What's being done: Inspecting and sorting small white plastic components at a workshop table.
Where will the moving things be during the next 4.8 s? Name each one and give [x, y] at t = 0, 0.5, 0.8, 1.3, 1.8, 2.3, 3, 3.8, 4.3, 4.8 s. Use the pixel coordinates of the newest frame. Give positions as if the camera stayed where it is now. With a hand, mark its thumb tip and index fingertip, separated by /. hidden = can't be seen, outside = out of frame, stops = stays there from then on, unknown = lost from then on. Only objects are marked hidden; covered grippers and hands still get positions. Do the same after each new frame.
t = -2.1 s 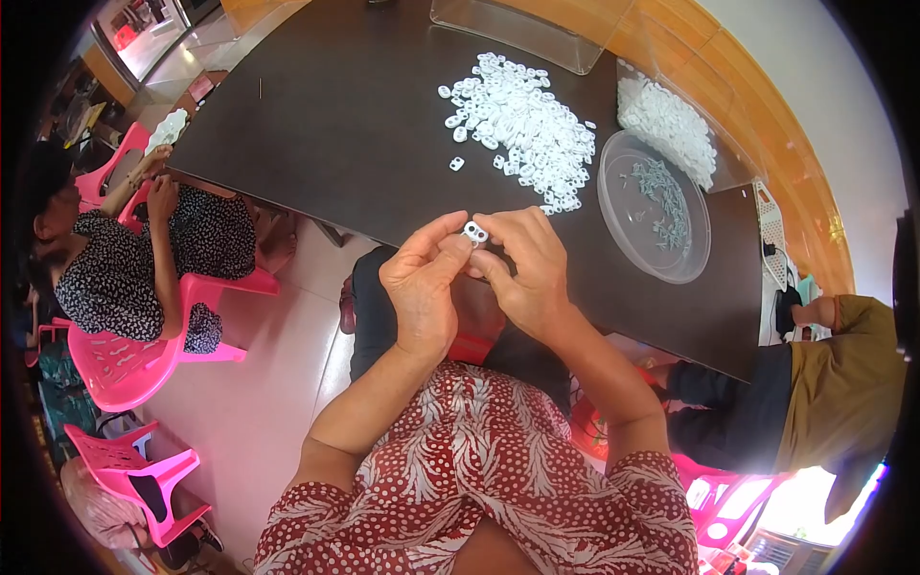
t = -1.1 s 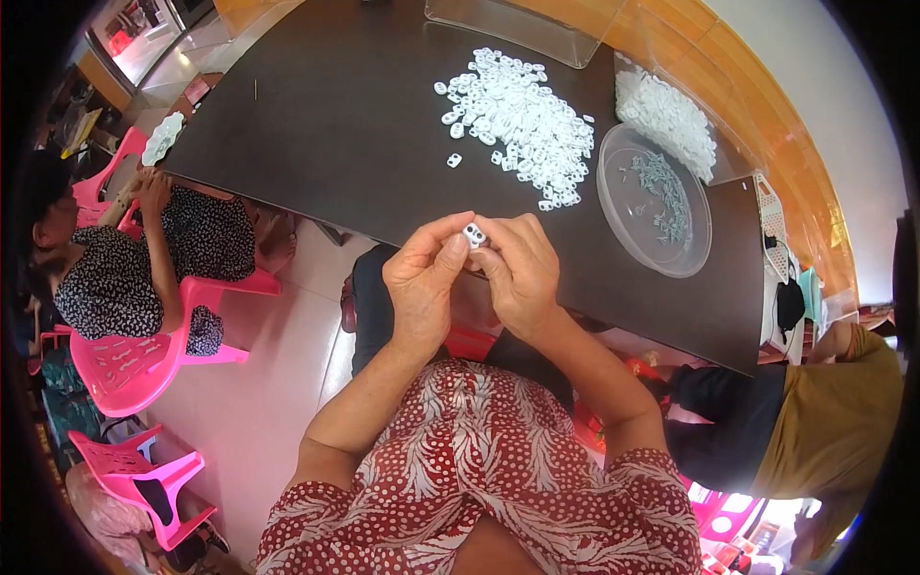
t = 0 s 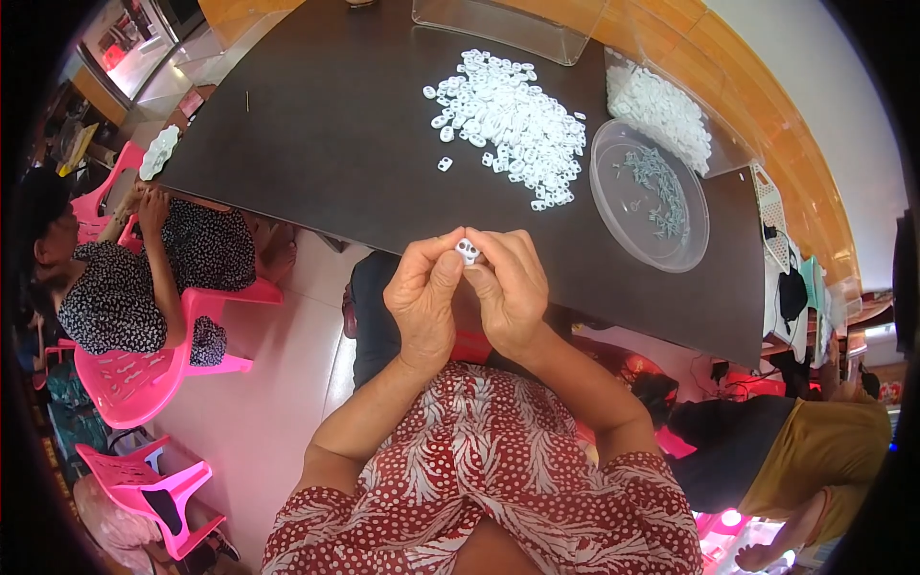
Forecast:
white two-hole plastic assembly: [467, 250] [472, 258] [475, 258] [481, 261] [476, 262] [473, 260] [601, 163] hidden hidden hidden
small white rectangular plastic piece: [444, 164] [444, 164] [444, 164] [444, 164] [444, 164] [444, 164] [444, 164] [480, 194] [504, 215] [521, 238]
left hand: [455, 255]/[456, 236] [454, 263]/[459, 242] [458, 263]/[464, 245] [460, 263]/[469, 247] [460, 265]/[468, 253] [461, 260]/[468, 255] [425, 188]/[430, 173] [432, 166]/[433, 164] [480, 212]/[481, 208] [505, 233]/[505, 229]
right hand: [469, 264]/[477, 232] [467, 272]/[481, 237] [471, 267]/[485, 240] [474, 273]/[487, 240] [472, 274]/[484, 244] [474, 266]/[481, 243] [615, 176]/[621, 161] [698, 123]/[694, 116] [657, 206]/[654, 210] [663, 211]/[663, 202]

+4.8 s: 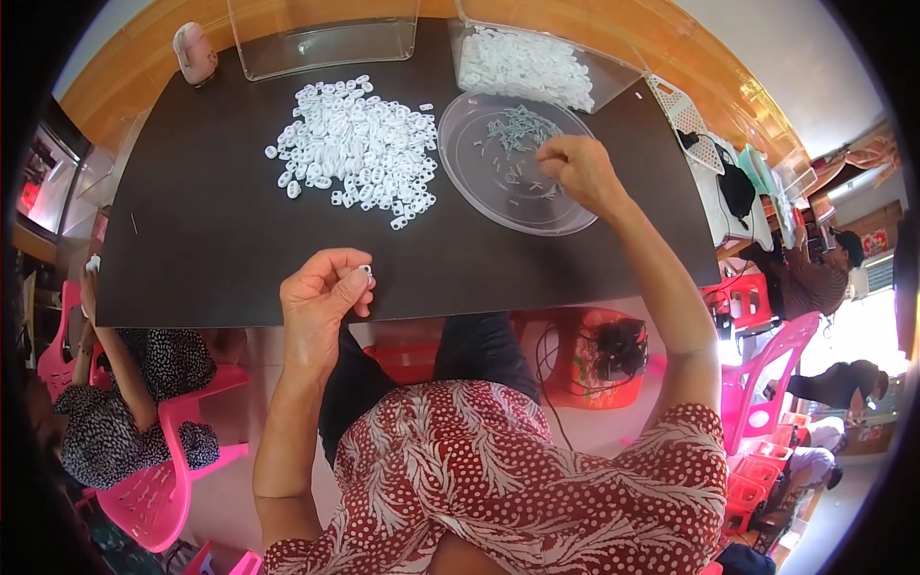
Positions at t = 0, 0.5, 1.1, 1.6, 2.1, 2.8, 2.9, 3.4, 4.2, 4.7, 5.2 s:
small white rectangular plastic piece: [365, 272] [410, 279] [395, 276] [366, 291] [359, 295] [351, 300] [349, 300] [329, 293] [288, 271] stops
white oval plastic piece: [293, 188] [293, 188] [293, 188] [293, 188] [293, 188] [293, 188] [293, 188] [293, 188] [299, 196] [302, 210] [318, 212]
small grey pin: hidden hidden hidden [391, 278] [386, 280] [378, 286] [378, 283] [356, 276] [319, 254] stops
left hand: [364, 266]/[367, 261] [395, 271]/[393, 272] [390, 267]/[397, 266] [379, 283]/[383, 274] [375, 287]/[378, 277] [374, 291]/[375, 283] [370, 293]/[371, 282] [352, 283]/[354, 274] [309, 262]/[312, 253] [309, 262]/[311, 253] [303, 262]/[304, 247]
right hand: [544, 168]/[543, 158] [504, 203]/[511, 202] [464, 222]/[457, 217] [399, 273]/[400, 261] [396, 276]/[394, 267] [385, 282]/[384, 277] [383, 283]/[385, 278] [363, 273]/[369, 274] [323, 182]/[309, 184] [318, 202]/[304, 198] [330, 216]/[329, 205]

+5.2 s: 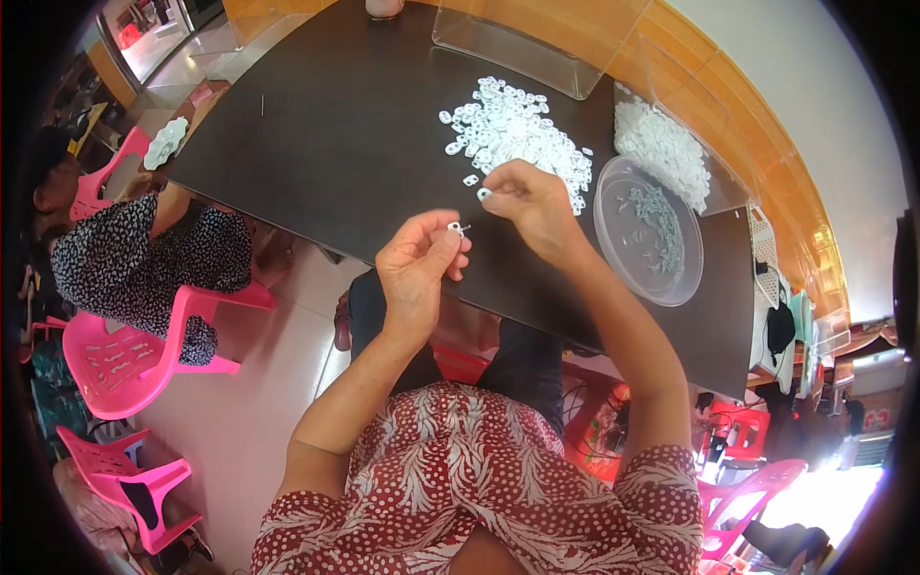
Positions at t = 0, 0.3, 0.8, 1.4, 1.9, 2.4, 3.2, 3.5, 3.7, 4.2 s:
small white rectangular plastic piece: [454, 229] [467, 240] [469, 259] [462, 260] [456, 263] [458, 262] [469, 272] [473, 268] [471, 270] [472, 278]
white oval plastic piece: [484, 194] [500, 221] [487, 246] [476, 246] [470, 252] [464, 257] [469, 263] [474, 259] [472, 260] [473, 268]
small grey pin: [466, 227] [478, 236] [479, 255] [471, 256] [465, 259] hidden hidden hidden hidden hidden
left hand: [454, 231]/[457, 218] [468, 243]/[471, 229] [471, 266]/[470, 239] [464, 267]/[465, 243] [459, 270]/[458, 247] [461, 267]/[460, 243] [453, 267]/[461, 247] [458, 264]/[465, 244] [458, 263]/[466, 248] [462, 275]/[465, 251]
right hand: [488, 203]/[491, 193] [509, 216]/[505, 213] [499, 240]/[495, 234] [491, 246]/[490, 238] [483, 253]/[485, 246] [479, 259]/[480, 253] [472, 282]/[480, 258] [475, 278]/[484, 254] [474, 278]/[483, 255] [470, 287]/[484, 259]

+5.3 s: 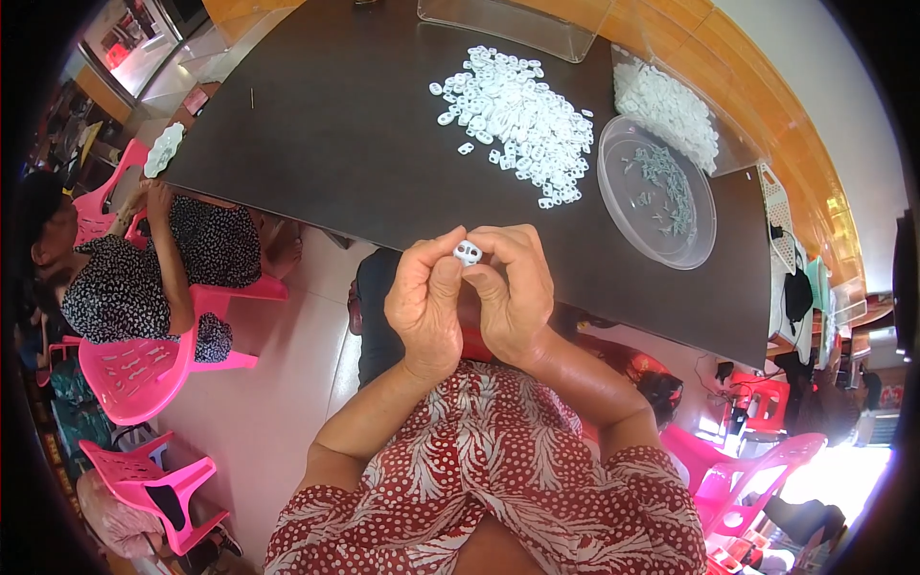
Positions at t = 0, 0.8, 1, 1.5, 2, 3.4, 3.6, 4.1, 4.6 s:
small white rectangular plastic piece: [467, 259] [473, 265] [472, 269] [468, 279] [476, 278] hidden hidden hidden hidden
white oval plastic piece: [467, 252] [473, 261] [472, 261] [468, 276] [476, 275] hidden hidden hidden hidden
small white rectangular plastic piece: [464, 148] [464, 148] [464, 148] [464, 148] [464, 148] [469, 166] [489, 191] hidden hidden
left hand: [452, 262]/[456, 236] [459, 269]/[460, 247] [450, 264]/[459, 244] [457, 289]/[461, 259] [464, 280]/[464, 263] [463, 163]/[463, 166] [478, 184]/[480, 185] [495, 201]/[499, 199] [494, 206]/[496, 196]
right hand: [461, 266]/[477, 238] [463, 271]/[481, 249] [455, 283]/[481, 246] [459, 291]/[477, 260] [464, 289]/[481, 263] [651, 201]/[649, 198] [645, 203]/[643, 199] [628, 187]/[626, 181] [616, 185]/[619, 183]

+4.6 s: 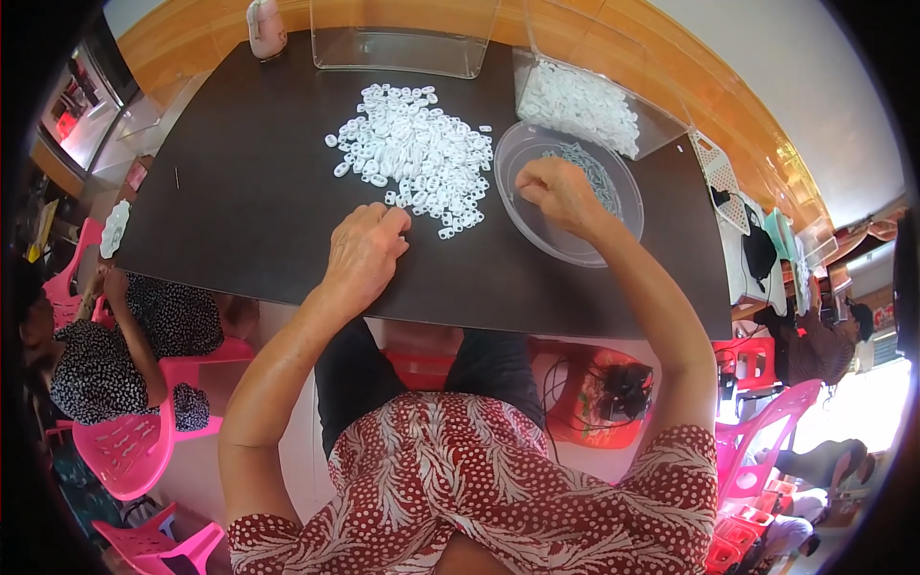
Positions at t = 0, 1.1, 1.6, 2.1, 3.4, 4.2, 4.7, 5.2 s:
small white rectangular plastic piece: hidden [386, 266] [389, 266] hidden hidden [384, 269] [417, 251] [454, 232]
left hand: [400, 243]/[398, 233] [392, 259]/[390, 262] [389, 259]/[387, 259] unknown
right hand: [526, 193]/[529, 190] [531, 187]/[527, 182] [550, 172]/[545, 170] [534, 180]/[530, 175] [564, 188]/[556, 180] [547, 194]/[549, 193] [552, 195]/[546, 189] [561, 196]/[552, 179]

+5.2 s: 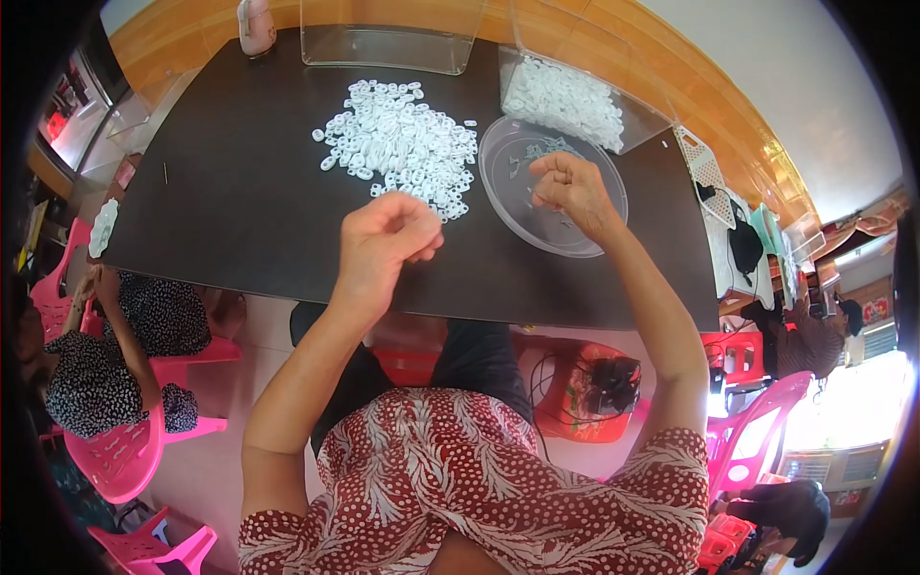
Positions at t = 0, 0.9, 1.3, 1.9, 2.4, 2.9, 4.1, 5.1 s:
small white rectangular plastic piece: [436, 218] [405, 252] [382, 265] [375, 271] [377, 279] [375, 282] [374, 286] [365, 269]
small grey pin: hidden [424, 245] [398, 264] [390, 270] [389, 276] [386, 278] [380, 285] [372, 266]
left hand: [435, 218]/[431, 222] [402, 249]/[406, 248] [372, 263]/[382, 254] [374, 270]/[377, 268] [377, 281]/[382, 275] [376, 283]/[380, 282] [378, 294]/[371, 287] [368, 273]/[370, 269]
right hand: [543, 188]/[534, 172] [436, 249]/[430, 236] [413, 270]/[408, 256] [401, 269]/[399, 254] [396, 275]/[393, 260] [393, 281]/[391, 264] [385, 287]/[385, 276] [379, 263]/[383, 268]

